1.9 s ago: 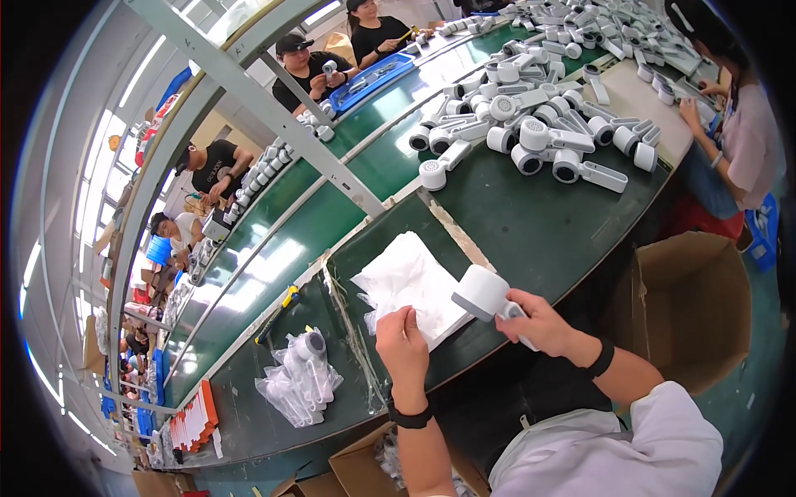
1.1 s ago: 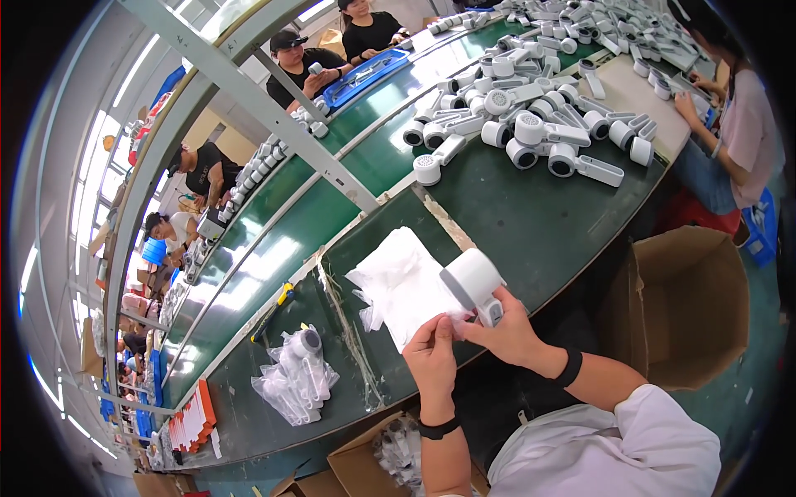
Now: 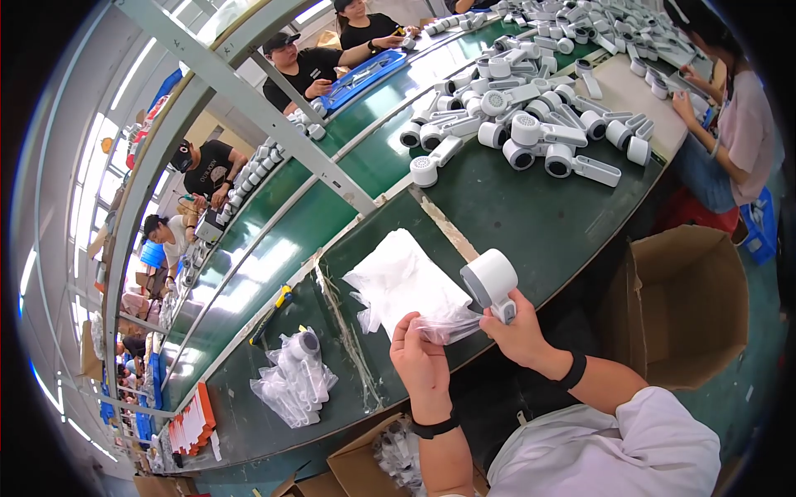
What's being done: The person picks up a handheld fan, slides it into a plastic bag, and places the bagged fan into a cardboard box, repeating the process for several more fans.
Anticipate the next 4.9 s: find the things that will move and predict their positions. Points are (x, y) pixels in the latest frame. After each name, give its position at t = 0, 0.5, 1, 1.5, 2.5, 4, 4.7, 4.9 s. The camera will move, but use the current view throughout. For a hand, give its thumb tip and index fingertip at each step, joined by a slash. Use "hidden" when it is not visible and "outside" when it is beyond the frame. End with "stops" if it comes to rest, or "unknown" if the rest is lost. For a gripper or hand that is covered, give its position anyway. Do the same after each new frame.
white handheld fan: (495, 287) (507, 347) (485, 328) (479, 295) (353, 362) (311, 356) stops
clear plastic bag: (448, 326) (466, 318) (464, 318) (478, 300) (368, 361) (312, 362) stops
left hand: (412, 318)/(416, 312) (444, 304)/(449, 304) (446, 319)/(449, 315) (507, 352)/(504, 345) (403, 384)/(379, 361) (323, 387)/(297, 384) stops
right hand: (483, 318)/(486, 295) (521, 363)/(499, 315) (493, 337)/(480, 313) (486, 306)/(482, 274) (459, 357)/(457, 352) (467, 345)/(470, 344) (470, 340)/(473, 339) (470, 339)/(473, 339)

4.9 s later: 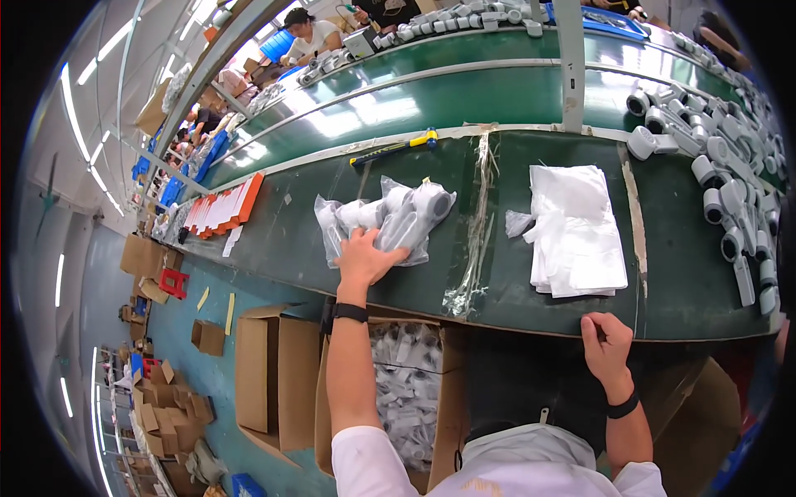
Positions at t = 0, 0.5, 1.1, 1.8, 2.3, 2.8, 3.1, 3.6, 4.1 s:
white handheld fan: (420, 215) (420, 215) (420, 215) (420, 215) (413, 214) (339, 291) (347, 357) (378, 349) hidden
clear plastic bag: (418, 221) (418, 221) (418, 221) (418, 221) (411, 221) (338, 298) (347, 362) (377, 352) hidden
bunch of bagged fans: (372, 225) (372, 225) (372, 225) (372, 225) (362, 225) (304, 305) (329, 375) (372, 364) (378, 366)
left hand: (405, 254)/(376, 236) (406, 254)/(377, 237) (405, 255)/(376, 237) (398, 258)/(370, 241) (388, 259)/(360, 243) (338, 340)/(308, 334) (357, 390)/(334, 390) (384, 363)/(370, 372) (374, 357)/(374, 359)
right hand: (586, 319)/(588, 320) (586, 319)/(587, 320) (586, 318)/(587, 319) (583, 319)/(585, 320) (584, 320)/(586, 322) (585, 321)/(587, 322) (514, 333)/(516, 327) (512, 339)/(516, 326) (502, 350)/(517, 332)

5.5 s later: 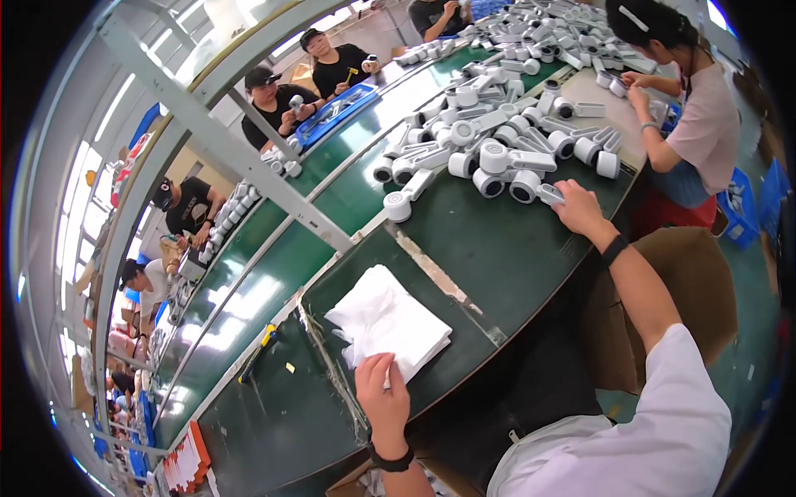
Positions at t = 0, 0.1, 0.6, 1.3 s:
white handheld fan: (540, 190) (530, 206) (488, 293) (455, 305)
clear plastic bag: (387, 326) (387, 326) (383, 328) (416, 359)
left hand: (395, 364)/(391, 357) (410, 353)/(403, 346) (399, 343)/(395, 341) (379, 361)/(389, 354)
right hand: (556, 208)/(557, 184) (548, 222)/(548, 200) (503, 319)/(497, 300) (451, 346)/(452, 327)

